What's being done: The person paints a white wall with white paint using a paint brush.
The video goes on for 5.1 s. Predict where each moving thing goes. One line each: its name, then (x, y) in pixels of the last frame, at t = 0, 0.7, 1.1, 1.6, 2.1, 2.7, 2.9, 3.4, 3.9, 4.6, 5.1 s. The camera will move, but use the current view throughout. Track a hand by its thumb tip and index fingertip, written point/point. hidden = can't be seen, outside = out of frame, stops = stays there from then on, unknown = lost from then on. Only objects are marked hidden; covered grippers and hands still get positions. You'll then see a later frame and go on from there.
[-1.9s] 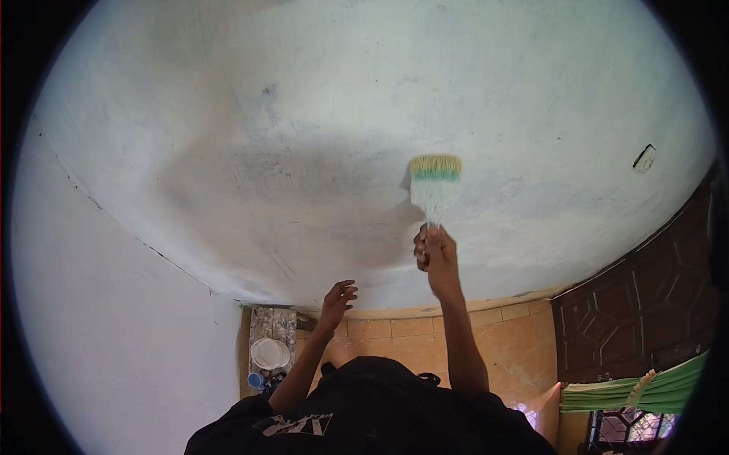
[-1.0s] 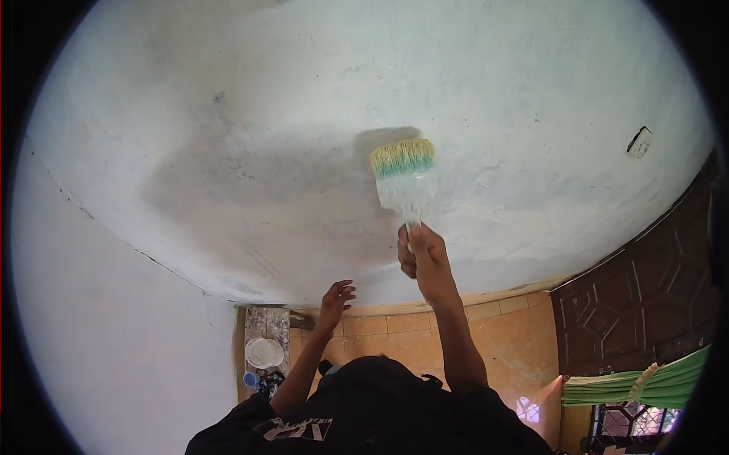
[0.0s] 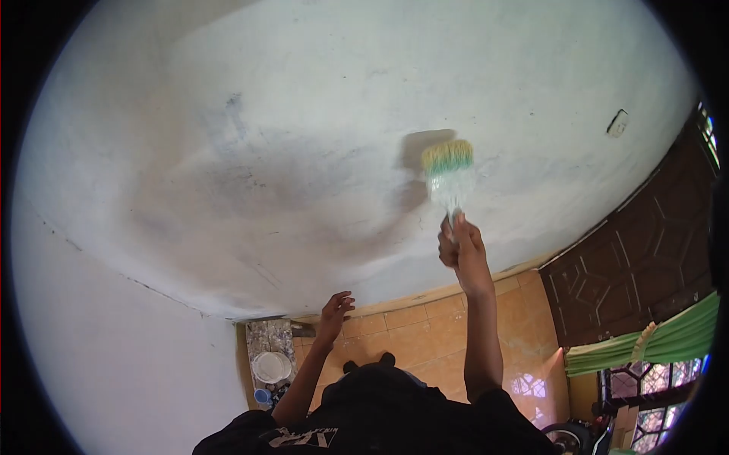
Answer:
wide paint brush with green-yellow bristles: (450, 184) (426, 260) (464, 195) (429, 277) (490, 177) (435, 269) (444, 240) (433, 210) (392, 270) (383, 257) (367, 272)
left hand: (348, 301)/(350, 294) (367, 286)/(370, 282) (386, 279)/(389, 275) (395, 279)/(395, 275) (397, 278)/(397, 273) (394, 291)/(392, 285) (384, 291)/(382, 284) (359, 288)/(357, 280) (335, 283)/(332, 272) (309, 293)/(299, 279) (306, 295)/(296, 281)
right hand: (460, 211)/(450, 237) (436, 274)/(430, 286) (474, 223)/(463, 239) (434, 291)/(432, 299) (501, 210)/(489, 229) (441, 282)/(438, 290) (460, 262)/(455, 274) (437, 234)/(429, 249) (400, 287)/(395, 297) (384, 277)/(379, 291) (376, 290)/(370, 300)

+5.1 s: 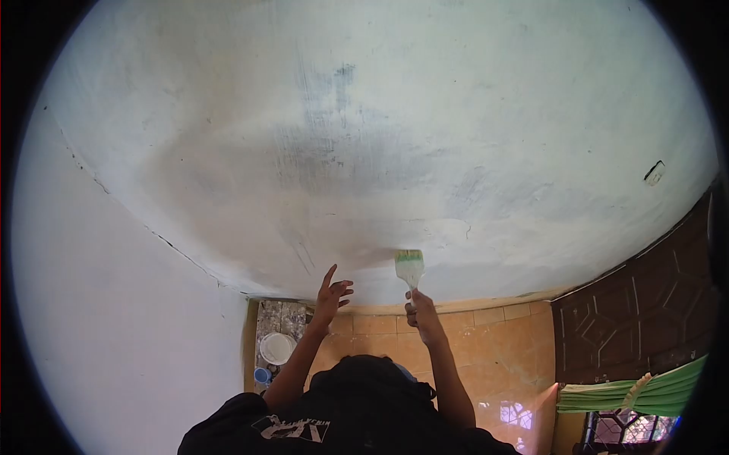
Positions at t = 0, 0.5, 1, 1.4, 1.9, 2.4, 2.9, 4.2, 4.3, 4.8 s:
wide paint brush with green-yellow bristles: (410, 271) (457, 190) (406, 284) (451, 194) (391, 288) (373, 166) (354, 286) (315, 213) (329, 171) (338, 287)
left hand: (344, 282)/(334, 267) (354, 279)/(343, 263) (355, 280)/(342, 263) (359, 277)/(344, 261) (342, 302)/(329, 287) (302, 295)/(296, 280) (290, 298)/(288, 285) (294, 283)/(295, 272) (294, 282)/(296, 270) (286, 294)/(287, 283)
right hand: (415, 289)/(407, 298) (461, 223)/(446, 241) (411, 301)/(405, 309) (457, 234)/(439, 250) (396, 301)/(391, 312) (384, 214)/(367, 237) (353, 301)/(348, 309) (315, 253)/(313, 274) (321, 215)/(316, 240) (336, 301)/(332, 311)

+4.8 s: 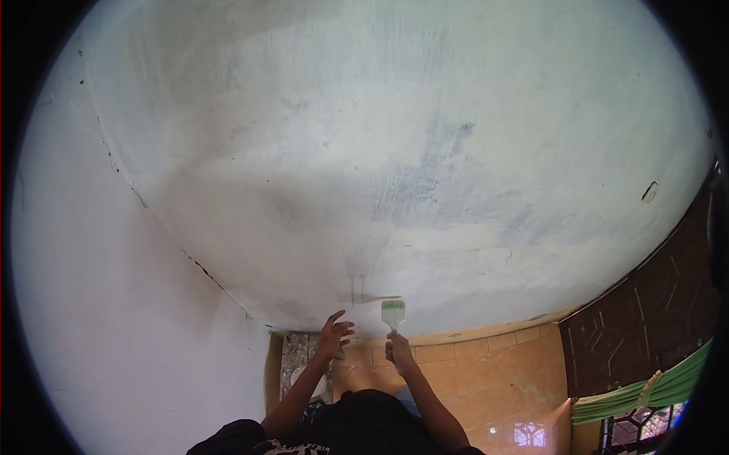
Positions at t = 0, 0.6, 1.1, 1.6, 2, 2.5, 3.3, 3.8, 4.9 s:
wide paint brush with green-yellow bristles: (393, 315) (413, 216) (389, 305) (412, 213) (390, 289) (386, 303) (336, 361) (311, 379) (307, 382)
left hand: (347, 323)/(344, 313) (350, 320)/(348, 309) (346, 335)/(344, 325) (361, 329)/(360, 319) (346, 337)/(345, 327) (346, 345)/(347, 340) (322, 397)/(323, 394) (302, 394)/(295, 393) (298, 390)/(291, 386)
right hand: (393, 328)/(388, 338) (411, 247)/(400, 263) (390, 321)/(384, 330) (413, 245)/(405, 264) (391, 313)/(385, 324) (391, 328)/(385, 340) (349, 371)/(353, 379) (323, 381)/(330, 378) (313, 380)/(315, 374)

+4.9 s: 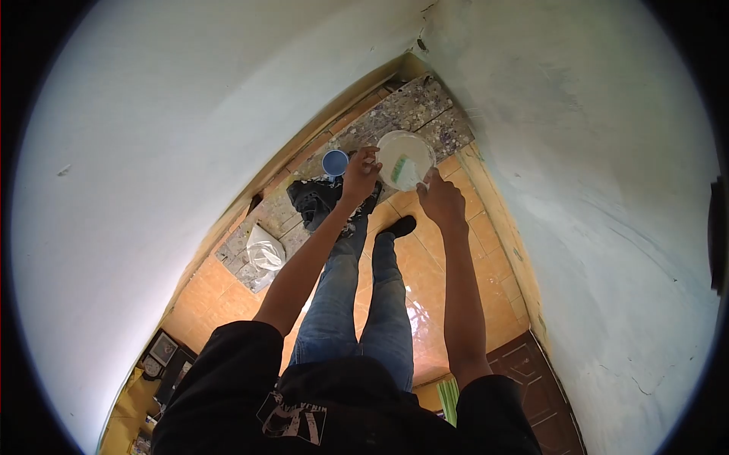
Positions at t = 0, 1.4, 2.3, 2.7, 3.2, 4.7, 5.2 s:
wide paint brush with green-yellow bristles: (409, 175) (406, 162) (442, 145) (436, 144) (441, 153) (403, 154) (403, 153)
right hand: (421, 185)/(431, 177) (415, 175)/(423, 167) (444, 145)/(448, 139) (444, 148)/(444, 143) (448, 157)/(453, 159) (406, 163)/(413, 151) (407, 161)/(412, 151)

